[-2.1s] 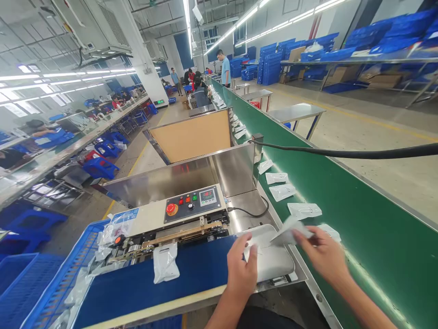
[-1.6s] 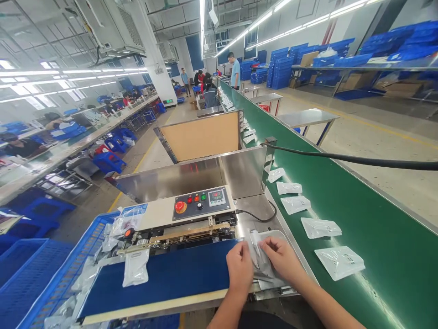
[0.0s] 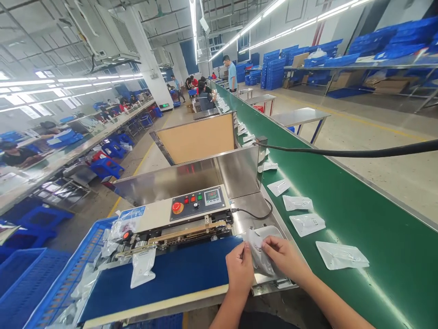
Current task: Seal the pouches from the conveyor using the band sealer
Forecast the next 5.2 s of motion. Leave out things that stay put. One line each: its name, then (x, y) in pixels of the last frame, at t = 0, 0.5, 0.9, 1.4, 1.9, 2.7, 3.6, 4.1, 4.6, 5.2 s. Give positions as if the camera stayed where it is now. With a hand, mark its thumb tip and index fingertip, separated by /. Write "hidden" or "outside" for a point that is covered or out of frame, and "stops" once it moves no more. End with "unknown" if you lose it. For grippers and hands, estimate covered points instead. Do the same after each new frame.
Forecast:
white plastic pouch: (259, 251) (219, 246) (191, 253) (158, 262) (158, 262) hidden hidden hidden hidden hidden
white plastic pouch: (342, 255) (342, 255) (316, 249) (272, 238) (229, 234) (113, 252) (113, 252) (113, 252) hidden hidden
white plastic pouch: (307, 223) (307, 223) (307, 223) (307, 223) (307, 223) (346, 284) (244, 241) (210, 248) stops
white plastic pouch: (298, 203) (298, 203) (298, 203) (298, 203) (298, 203) (298, 203) (298, 203) (298, 203) (343, 240) (248, 245)
left hand: (247, 241)/(251, 258) (207, 242)/(209, 242) (203, 253)/(205, 252) (262, 238)/(269, 242) (233, 231)/(236, 240) (210, 251)/(212, 249) (235, 235)/(239, 244) (191, 260)/(190, 254) (246, 243)/(246, 239) (245, 241)/(246, 240)
right hand: (261, 239)/(265, 249) (246, 222)/(249, 232) unknown

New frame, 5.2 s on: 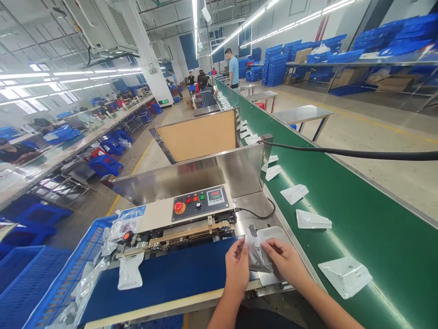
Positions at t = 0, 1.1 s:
white plastic pouch: (257, 251) (187, 258)
left hand: (249, 243)/(250, 241) (218, 252)/(219, 248)

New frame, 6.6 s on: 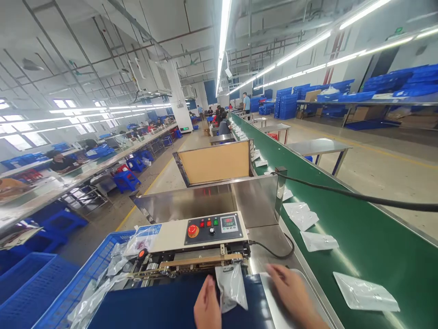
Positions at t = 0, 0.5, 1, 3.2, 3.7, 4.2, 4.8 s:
white plastic pouch: (231, 285) (182, 318) (182, 318) hidden hidden hidden hidden
white plastic pouch: hidden hidden (323, 325) (120, 300) (120, 300) hidden hidden
white plastic pouch: (365, 293) (365, 293) (365, 293) (271, 301) (237, 284) (198, 286) (198, 286)
white plastic pouch: (319, 241) (319, 241) (319, 241) (319, 241) (319, 241) outside (290, 298)

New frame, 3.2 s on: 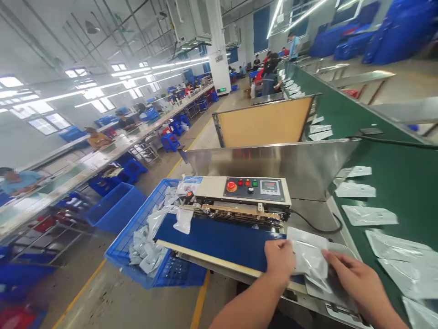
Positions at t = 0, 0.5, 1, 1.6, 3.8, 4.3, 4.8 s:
white plastic pouch: (309, 256) (271, 233) (233, 225) (233, 225) hidden hidden hidden
white plastic pouch: (421, 315) (421, 315) outside (379, 258) (194, 204) (194, 204) hidden
white plastic pouch: (411, 277) (411, 277) (411, 277) (411, 277) (299, 245) (255, 231) (255, 231)
white plastic pouch: (397, 248) (397, 248) (397, 248) (397, 248) hidden hidden outside
left hand: (295, 238)/(296, 255) (256, 222)/(256, 225) (259, 232)/(258, 231) (318, 247)/(323, 261) (288, 226)/(289, 243) (239, 225)/(236, 223) (303, 242)/(299, 241)
right hand: (321, 251)/(326, 262) (306, 226)/(304, 238) outside (350, 254)/(331, 251) (315, 236)/(317, 249) unknown

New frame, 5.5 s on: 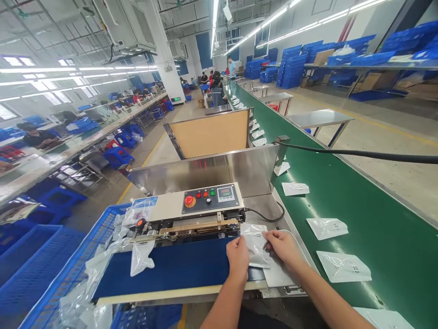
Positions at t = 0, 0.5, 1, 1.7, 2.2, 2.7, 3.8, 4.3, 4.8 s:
white plastic pouch: (255, 244) (224, 246) (224, 246) (224, 246) (224, 246) hidden hidden hidden hidden
white plastic pouch: (387, 320) hidden hidden (257, 244) (219, 246) (219, 246) (219, 246) hidden hidden
white plastic pouch: (344, 267) (344, 267) (344, 267) (344, 267) (344, 267) (382, 284) (226, 244) (193, 248) (193, 248)
white plastic pouch: (327, 228) (327, 228) (327, 228) (327, 228) (327, 228) (327, 228) (327, 228) (388, 305) (288, 259)
left hand: (245, 232)/(247, 249) (207, 241)/(206, 240) (263, 246)/(264, 244) (247, 230)/(249, 239) (199, 249)/(199, 246) (271, 249)/(271, 245) (214, 244)/(211, 243) (253, 246)/(254, 244) (274, 246)/(281, 258)
right hand: (260, 231)/(266, 243) (312, 236)/(311, 244) unknown

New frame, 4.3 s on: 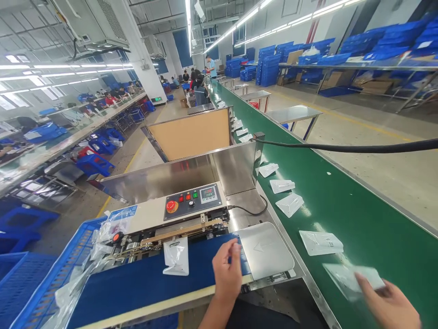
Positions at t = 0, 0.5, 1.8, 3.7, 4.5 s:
white plastic pouch: (352, 279) (263, 256) (175, 259) hidden hidden
white plastic pouch: (321, 242) (321, 242) (356, 274) (176, 257) (176, 257)
white plastic pouch: (289, 204) (289, 204) (289, 204) (333, 262) (253, 245)
left hand: (236, 245)/(239, 242) (255, 242)/(263, 251) (227, 244)/(229, 241) (221, 249)/(224, 247) (244, 234)/(247, 247)
right hand: (350, 261)/(360, 265) (271, 248)/(266, 245) (347, 254)/(353, 272) (336, 253)/(348, 267) (261, 235)/(266, 247)

